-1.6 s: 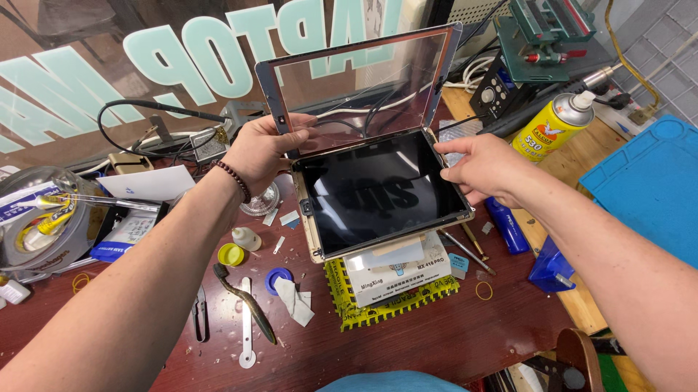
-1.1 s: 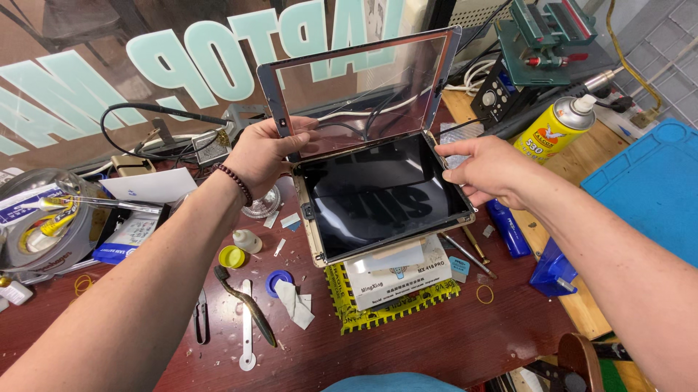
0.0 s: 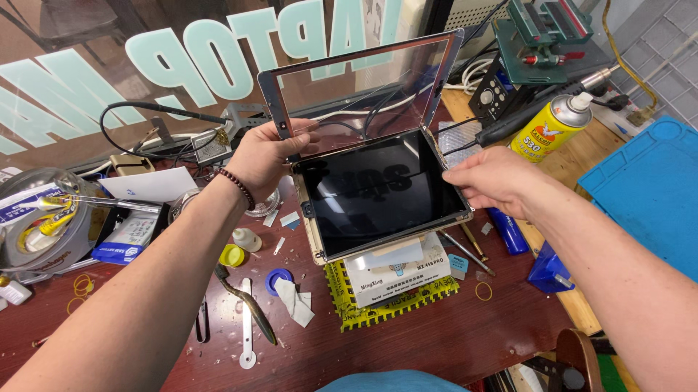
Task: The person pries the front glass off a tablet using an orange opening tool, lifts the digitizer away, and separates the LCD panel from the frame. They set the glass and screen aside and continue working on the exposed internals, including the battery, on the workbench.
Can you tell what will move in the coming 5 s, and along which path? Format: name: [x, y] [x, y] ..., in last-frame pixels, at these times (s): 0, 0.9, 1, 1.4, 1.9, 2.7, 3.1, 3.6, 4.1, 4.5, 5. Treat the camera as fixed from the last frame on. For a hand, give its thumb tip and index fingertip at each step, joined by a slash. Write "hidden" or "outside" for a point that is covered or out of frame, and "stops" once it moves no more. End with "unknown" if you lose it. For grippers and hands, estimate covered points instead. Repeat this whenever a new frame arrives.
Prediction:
black LCD panel with silver back: [380, 191] [380, 191] [380, 191] [379, 191] [375, 192] [376, 193] [377, 193] [378, 186] [364, 154] [359, 134] [356, 123]
left hand: [305, 139]/[313, 126] [305, 134]/[313, 122] [304, 135]/[311, 123] [302, 134]/[311, 123] [303, 136]/[312, 125] [311, 141]/[316, 129] [308, 142]/[313, 127] [306, 146]/[315, 126] [304, 147]/[318, 125] [290, 134]/[320, 125] [288, 136]/[310, 130]
right hand: [446, 176]/[449, 179] [448, 182]/[446, 182] [449, 180]/[446, 183] [453, 179]/[451, 182] [426, 240]/[424, 163] [425, 233]/[442, 171] [427, 235]/[440, 179] [432, 216]/[447, 176] [420, 148]/[455, 132] [421, 107]/[449, 96] [417, 90]/[441, 82]

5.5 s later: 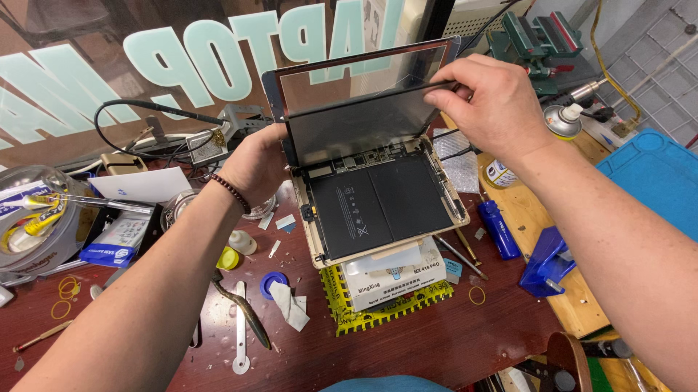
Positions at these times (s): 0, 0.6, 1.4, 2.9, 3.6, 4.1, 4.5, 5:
white-bezel tablet front glass (digitizer): [361, 85] [365, 105] [369, 106] [393, 209] [373, 248] stops
black LCD panel with silver back: [363, 125] [372, 172] [391, 201] [490, 146] [436, 143] [366, 168] [341, 163] [284, 156]
left hand: [291, 125]/[315, 124] [302, 129]/[316, 122] [304, 138]/[315, 127] [306, 200]/[334, 173] [288, 179]/[299, 143] [293, 187]/[298, 178] [261, 178]/[277, 159] [135, 109]/[268, 125]
right hand: [429, 97]/[439, 83] [458, 151]/[450, 141] [484, 204]/[468, 184] [593, 174]/[569, 167] [532, 168]/[517, 148] [468, 172]/[446, 142] [429, 177]/[415, 163] [396, 169]/[365, 158]

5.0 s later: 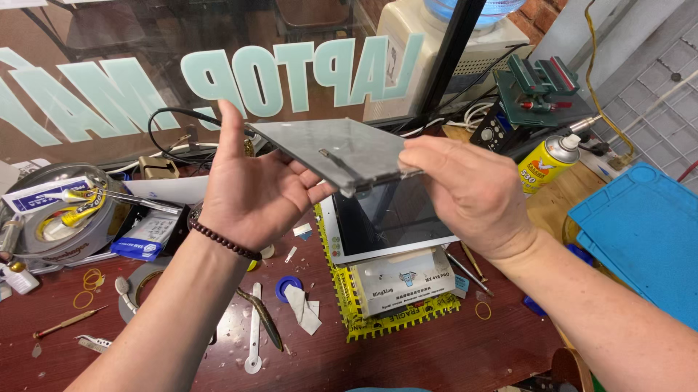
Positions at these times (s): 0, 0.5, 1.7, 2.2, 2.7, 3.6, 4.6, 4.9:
black LCD panel with silver back: [338, 150] [346, 171] [374, 184] [372, 177] [371, 163] [168, 208] [95, 347] [113, 336]
left hand: [225, 105]/[319, 129] [299, 164]/[318, 156] [319, 169]/[337, 166] [316, 161]/[333, 157] [316, 153]/[331, 144] [224, 200]/[240, 191] [108, 354]/[126, 343] [113, 350]/[127, 345]
right hand: [431, 165]/[409, 152] [469, 177]/[456, 144] [420, 190]/[398, 181] [418, 183]/[394, 174] [419, 180]/[398, 167] [285, 225]/[279, 192] [209, 236]/[204, 231] [248, 227]/[242, 222]

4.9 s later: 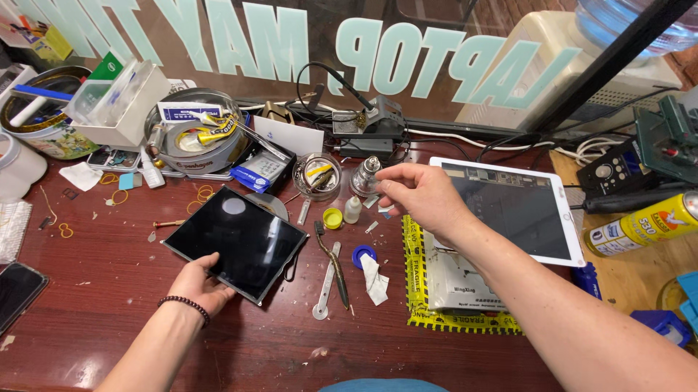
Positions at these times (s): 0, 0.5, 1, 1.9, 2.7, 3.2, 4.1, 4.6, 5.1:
white-bezel tablet front glass (digitizer): [505, 209] [505, 209] [504, 213] [532, 190] [541, 140] [528, 132] [521, 127] stops
black LCD panel with silver back: [237, 242] [246, 240] [247, 195] stops
left hand: [217, 256]/[225, 256] [251, 243]/[229, 234] [448, 215]/[439, 214] [468, 174]/[471, 167] [490, 126]/[488, 128] [470, 154]/[479, 145] [466, 149]/[481, 137] stops
right hand: [383, 185]/[374, 179] [541, 175]/[532, 168] [580, 234]/[580, 224] [622, 192]/[610, 190] [686, 123]/[637, 138] [652, 124]/[634, 126] [536, 177]/[536, 177] [531, 179]/[537, 178] [530, 178]/[537, 180]

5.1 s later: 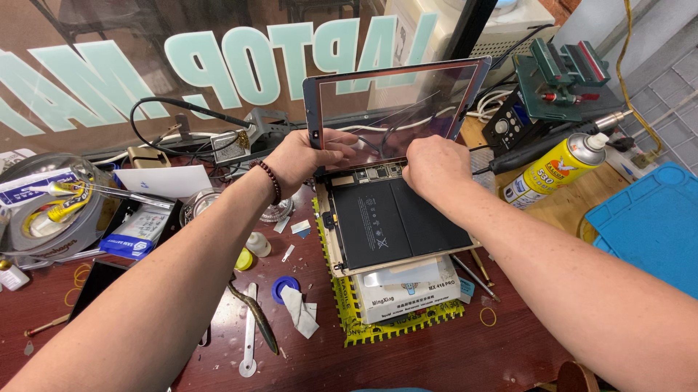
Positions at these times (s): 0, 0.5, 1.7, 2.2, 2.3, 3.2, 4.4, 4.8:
white-bezel tablet front glass (digitizer): [393, 118] [391, 115] [379, 107] [375, 108] stops
left hand: [339, 158]/[355, 140] [339, 158]/[354, 140] [335, 142]/[349, 129] stops
right hand: [415, 168]/[423, 168] [420, 166]/[427, 168] [444, 165]/[435, 160] [454, 163]/[456, 147] [450, 166]/[444, 148] [432, 161]/[431, 160] [424, 166]/[434, 156] [414, 167]/[433, 164]

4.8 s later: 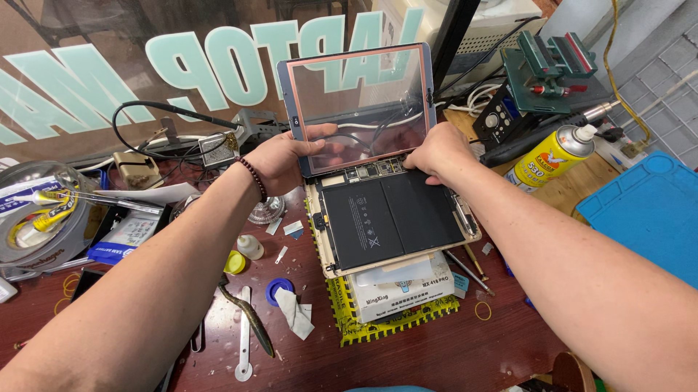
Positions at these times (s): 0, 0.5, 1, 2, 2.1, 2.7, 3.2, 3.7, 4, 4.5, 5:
white-bezel tablet front glass (digitizer): [360, 110] [361, 110] [360, 111] [358, 110] [357, 110] [332, 108] [358, 157] [370, 182] [369, 187] [378, 167] [386, 162]
left hand: [320, 140]/[336, 128] [321, 141]/[335, 128] [321, 141]/[335, 129] [316, 134]/[330, 123] [314, 133]/[329, 123] [260, 133]/[284, 122] [211, 130]/[277, 153] [292, 183]/[303, 165] [284, 173]/[302, 158] [282, 157]/[305, 163] [299, 178]/[320, 176]
right hand: [404, 164]/[423, 161] [405, 164]/[417, 158] [407, 166]/[416, 161] [446, 167]/[446, 148] [445, 169]/[443, 147] [450, 127]/[440, 134] [443, 172]/[429, 153] [469, 197]/[437, 192] [470, 187]/[425, 195] [438, 201]/[414, 178] [445, 199]/[422, 174]

